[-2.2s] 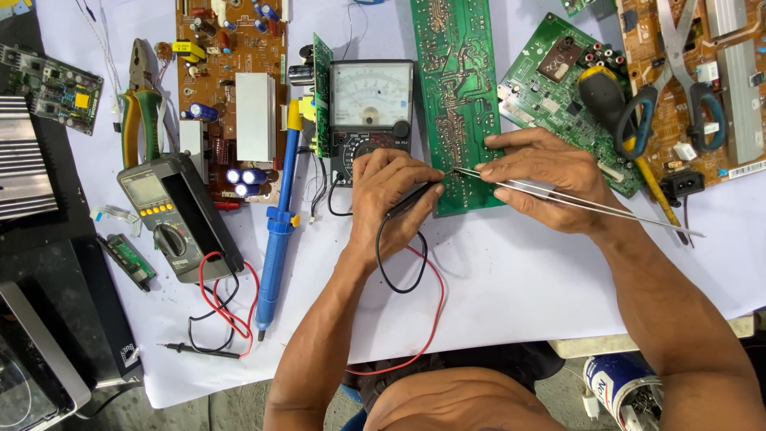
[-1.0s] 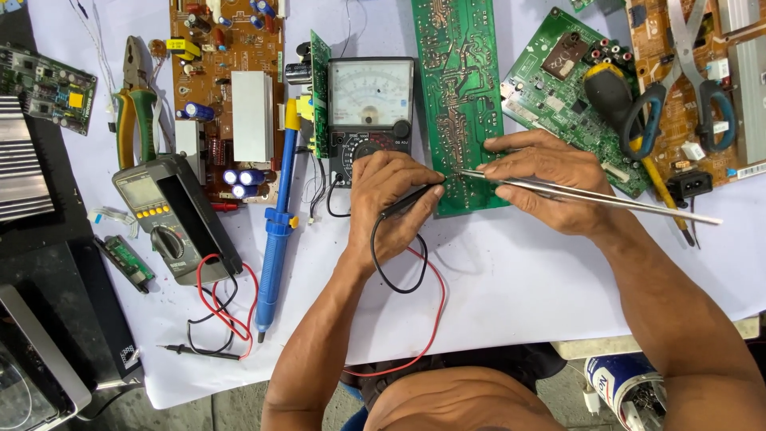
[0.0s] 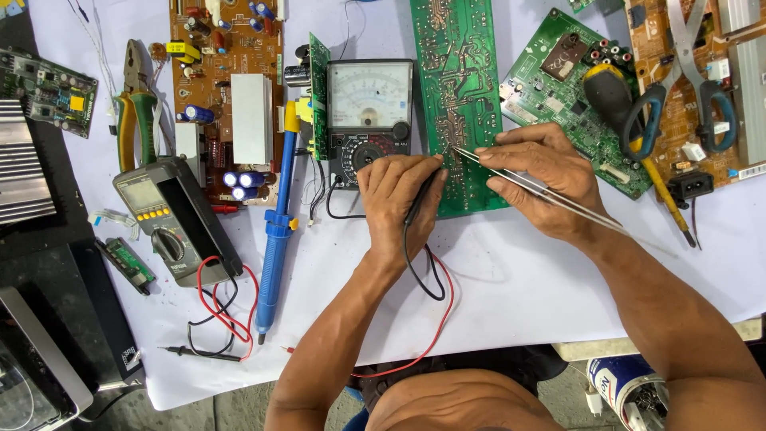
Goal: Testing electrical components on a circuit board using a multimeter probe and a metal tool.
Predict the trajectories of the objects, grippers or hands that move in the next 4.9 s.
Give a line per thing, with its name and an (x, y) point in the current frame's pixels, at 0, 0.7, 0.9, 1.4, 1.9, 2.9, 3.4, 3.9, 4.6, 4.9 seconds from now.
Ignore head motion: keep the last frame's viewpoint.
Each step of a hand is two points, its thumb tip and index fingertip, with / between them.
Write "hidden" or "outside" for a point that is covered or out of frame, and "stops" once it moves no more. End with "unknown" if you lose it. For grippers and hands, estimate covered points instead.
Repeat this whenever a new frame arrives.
long metal tweezers: (560, 200) (564, 196) (556, 202) (561, 200) (566, 198) (578, 194) (565, 201) (552, 198) (545, 189) (552, 192)
black multimeter probe with cable: (420, 198) (421, 191) (430, 194) (424, 195) (423, 195) (422, 200) (422, 203) (421, 193) (426, 189) (431, 186)
left hand: (446, 168)/(444, 159) (441, 164)/(439, 154) (445, 163)/(443, 155) (447, 166)/(445, 158) (447, 166)/(445, 157) (446, 171)/(445, 169) (444, 172)/(444, 169) (442, 162)/(440, 153) (447, 155)/(443, 147) (448, 154)/(444, 143)
right hand: (488, 179)/(481, 162) (491, 170)/(488, 150) (487, 176)/(483, 154) (493, 167)/(489, 148) (493, 176)/(486, 157) (498, 177)/(490, 165) (490, 182)/(482, 166) (488, 171)/(482, 145) (489, 158)/(485, 132) (484, 167)/(480, 145)

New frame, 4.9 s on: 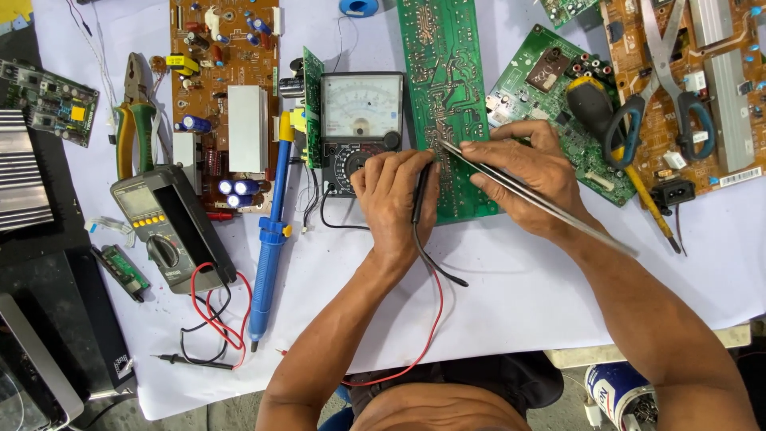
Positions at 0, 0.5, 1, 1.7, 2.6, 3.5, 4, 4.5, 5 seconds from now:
long metal tweezers: (536, 198) (537, 195) (567, 195) (561, 204) (556, 198) (536, 195) (530, 193) (530, 182) (533, 164)
black multimeter probe with cable: (420, 192) (415, 190) (417, 192) (423, 189) (421, 186) (414, 159) (412, 157) (411, 151) (402, 136)
left hand: (437, 161)/(432, 150) (429, 158)/(425, 150) (437, 168)/(438, 154) (444, 165)/(444, 154) (444, 162)/(445, 152) (436, 135)/(435, 126) (436, 131)/(434, 122) (432, 126)/(429, 115) (427, 110)/(425, 99)
right hand: (472, 174)/(467, 153) (474, 169)/(468, 144) (498, 163)/(497, 147) (497, 161)/(497, 149) (489, 165)/(489, 150) (474, 149)/(471, 144) (470, 153)/(467, 143) (466, 148)/(464, 132) (470, 140)/(468, 115)

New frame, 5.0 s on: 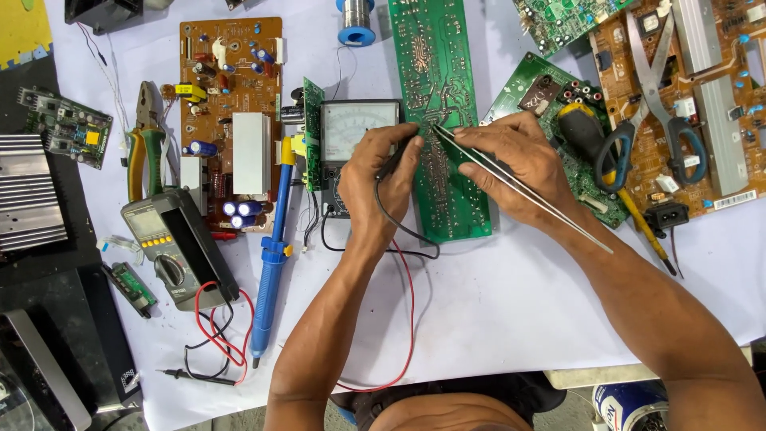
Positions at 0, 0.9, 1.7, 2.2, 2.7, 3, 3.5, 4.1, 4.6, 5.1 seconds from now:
long metal tweezers: (521, 188) (526, 181) (501, 174) (484, 176) (504, 168) (534, 170) (542, 165) (544, 163) (531, 168) (537, 167)
black multimeter probe with cable: (394, 160) (396, 158) (373, 143) (383, 149) (389, 149) (386, 156) (390, 167) (384, 163) stops
left hand: (417, 137)/(416, 125) (424, 135)/(423, 127) (401, 123)/(398, 108) (404, 125)/(404, 112) (408, 128)/(410, 115) (408, 139)/(410, 126) (415, 156)/(417, 144) (408, 149)/(412, 135) stops
right hand: (459, 164)/(458, 141) (470, 146)/(465, 131) (447, 139)/(443, 123) (435, 133)/(429, 120) (440, 137)/(436, 123) (462, 139)/(457, 133) (472, 141)/(467, 134) (469, 141)/(466, 133) (466, 140)/(466, 128) (462, 147)/(463, 133)

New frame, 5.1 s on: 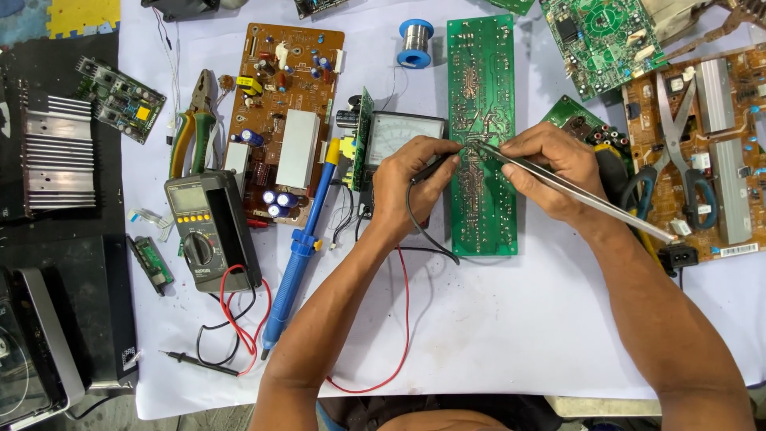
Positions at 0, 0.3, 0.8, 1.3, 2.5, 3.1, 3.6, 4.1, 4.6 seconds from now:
long metal tweezers: (572, 192) (566, 196) (557, 203) (561, 198) (562, 222) (575, 242) (566, 243) (571, 246) (562, 243)
left hand: (454, 156)/(460, 143) (456, 155)/(461, 143) (460, 159)/(463, 147) (460, 160)/(464, 150) (456, 172)/(462, 162) (455, 183)/(461, 176) stops
right hand: (503, 165)/(505, 153) (501, 166)/(504, 157) (498, 170)/(498, 161) (501, 165)/(501, 157) (500, 194)/(499, 182) (507, 216)/(506, 207) (508, 210)/(509, 199) (501, 221)/(496, 213) (502, 214)/(502, 202)

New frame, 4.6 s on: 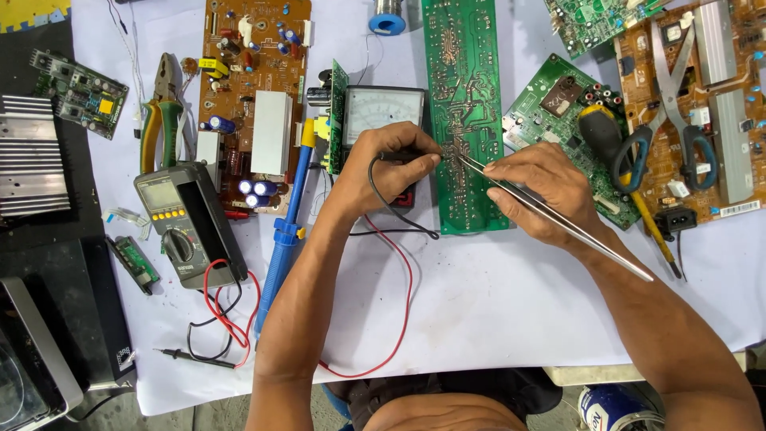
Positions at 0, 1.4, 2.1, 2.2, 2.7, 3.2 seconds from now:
long metal tweezers: (554, 217) (562, 215) (560, 209) (569, 206) (582, 204) (578, 206)
black multimeter probe with cable: (407, 154) (407, 178) (406, 174) (407, 174) (407, 179) (408, 186)
left hand: (435, 160)/(439, 152) (438, 174)/(441, 170) (436, 166)/(440, 160) (436, 167)/(441, 161) (438, 173)/(441, 168) (441, 189)/(445, 186)
right hand: (490, 190)/(489, 177) (495, 191)/(492, 183) (495, 187)/(492, 176) (493, 193)/(490, 184) (497, 199)/(495, 192) (498, 198)/(496, 191)

